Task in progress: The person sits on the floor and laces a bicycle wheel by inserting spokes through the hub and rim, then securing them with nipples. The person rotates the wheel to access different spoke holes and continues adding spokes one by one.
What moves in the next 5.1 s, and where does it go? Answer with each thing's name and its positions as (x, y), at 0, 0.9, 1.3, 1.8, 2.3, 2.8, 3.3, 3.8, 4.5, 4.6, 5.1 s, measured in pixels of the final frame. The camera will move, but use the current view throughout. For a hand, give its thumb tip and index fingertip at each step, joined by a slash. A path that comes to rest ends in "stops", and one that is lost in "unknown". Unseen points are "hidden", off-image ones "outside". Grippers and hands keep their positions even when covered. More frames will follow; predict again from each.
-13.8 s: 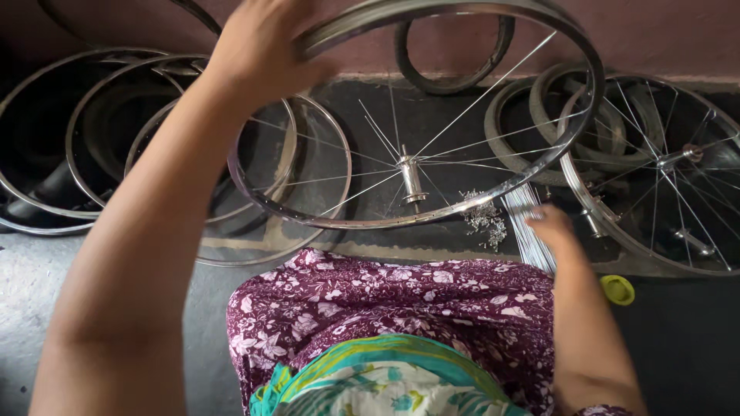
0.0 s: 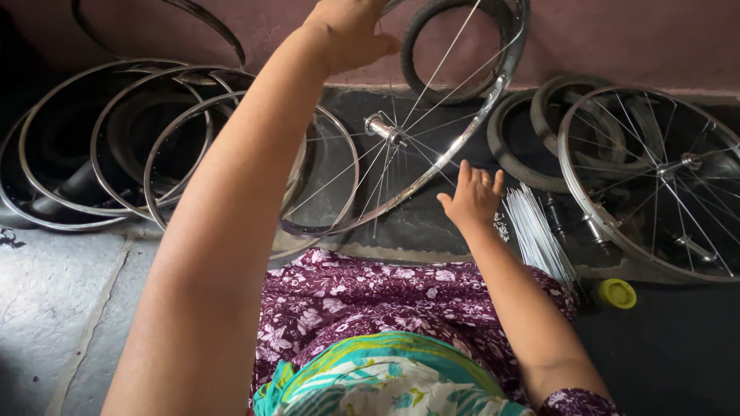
partly laced bicycle wheel: hidden (403, 112) (407, 114) (398, 113) (412, 112) (412, 110) (406, 109) (383, 117) (402, 120) (402, 116) (357, 132)
thin metal spokes: hidden (429, 175) (436, 186) (408, 205) (438, 170) (448, 169) (444, 170) (432, 189) (442, 178) (442, 176) (408, 200)
right hand: (442, 195)/(467, 162) (440, 209)/(432, 207) (460, 240)/(458, 239) (410, 265)/(411, 244) (479, 229)/(469, 200) (479, 229)/(469, 202) (476, 231)/(467, 203) (472, 244)/(460, 215) (474, 240)/(463, 210) (474, 237)/(463, 208) (452, 250)/(440, 228)

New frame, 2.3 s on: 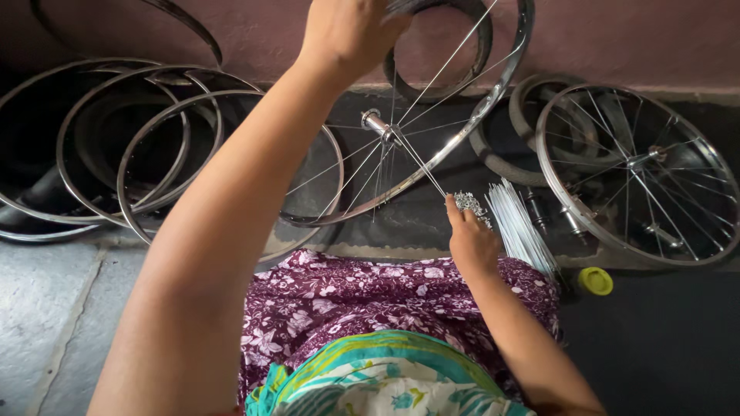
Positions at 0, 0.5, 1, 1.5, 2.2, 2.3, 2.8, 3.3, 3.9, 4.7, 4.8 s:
partly laced bicycle wheel: (395, 110) (395, 108) (389, 108) (367, 116) (385, 119) (386, 114) (341, 131) (357, 126) (364, 122) stops
thin metal spokes: (422, 168) (431, 167) (427, 168) (416, 187) (425, 175) (425, 174) (393, 198) (422, 177) (433, 163) (450, 142) (452, 139)
left hand: (408, 23)/outside (302, 188)/(271, 161) (299, 169)/(273, 143) (317, 62)/outside (300, 198)/(275, 170) (302, 175)/(278, 142) (366, 5)/outside (374, 11)/outside (387, 12)/outside (391, 8)/outside (391, 11)/outside
right hand: (464, 225)/(453, 196) (463, 225)/(452, 198) (460, 227)/(450, 199) (457, 239)/(445, 212) (459, 236)/(447, 206) (459, 233)/(447, 204) (438, 246)/(426, 225) (483, 207)/(478, 189) (363, 170)/(377, 166) (396, 153)/(394, 146) (457, 129)/(438, 132)

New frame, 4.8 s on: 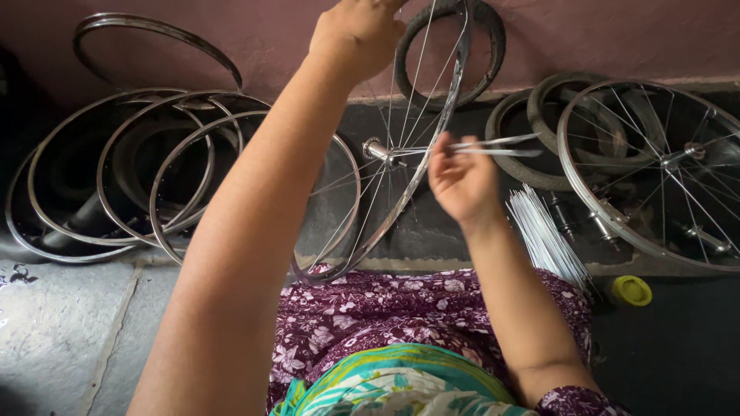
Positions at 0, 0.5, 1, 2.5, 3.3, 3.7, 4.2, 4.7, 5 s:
partly laced bicycle wheel: (382, 139) (378, 135) (377, 137) (388, 139) (395, 140) (388, 141) (389, 145) (416, 117) (409, 124)
thin metal spokes: (468, 147) (448, 161) (457, 175) (435, 100) (444, 87) (446, 90) (447, 89) hidden hidden
left hand: (400, 27)/outside (386, 30)/(390, 2) (379, 39)/outside (404, 53)/outside (412, 65)/(416, 3) (396, 70)/(399, 4) (391, 87)/(381, 12) (386, 189)/(348, 144) (403, 242)/(365, 203)
right hand: (473, 137)/(453, 141) (439, 200)/(431, 205) (425, 172)/(420, 165) (430, 98)/(427, 80) (427, 99)/(437, 113) (424, 111)/(434, 99) (431, 98)/(429, 84) (423, 87)/(411, 76) (417, 121)/(406, 114)

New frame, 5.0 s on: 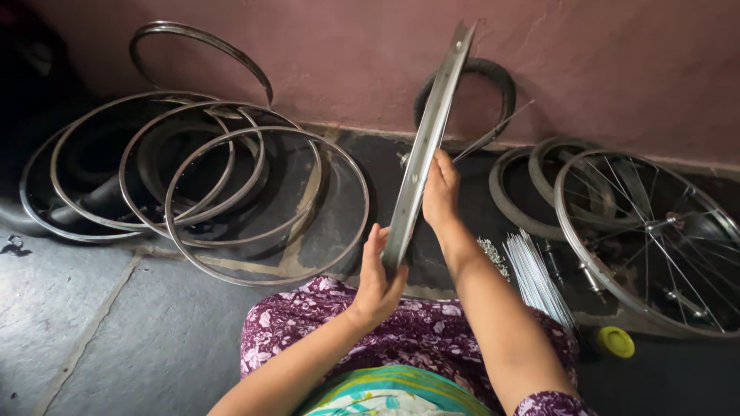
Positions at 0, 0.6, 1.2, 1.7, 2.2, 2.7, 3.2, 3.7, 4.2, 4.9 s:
partly laced bicycle wheel: (425, 156) (413, 174) (415, 174) (417, 175) (422, 178) (414, 179) (396, 163) (407, 163) stops
left hand: (404, 265)/(375, 221) (413, 203)/(401, 144) (410, 215)/(397, 150) (412, 225)/(397, 157) (413, 233)/(398, 161) (412, 244)/(426, 207) (348, 214)/(375, 180) (343, 233)/(373, 181) (353, 233)/(380, 181) (357, 237)/(382, 186)
right hand: (430, 156)/(421, 149) (411, 188)/(397, 179) (404, 201)/(401, 188) (419, 194)/(411, 187) (409, 212)/(405, 198) (406, 221)/(397, 206) (511, 239)/(510, 239) (477, 274)/(485, 267) (490, 264)/(489, 268) (485, 265)/(485, 267)

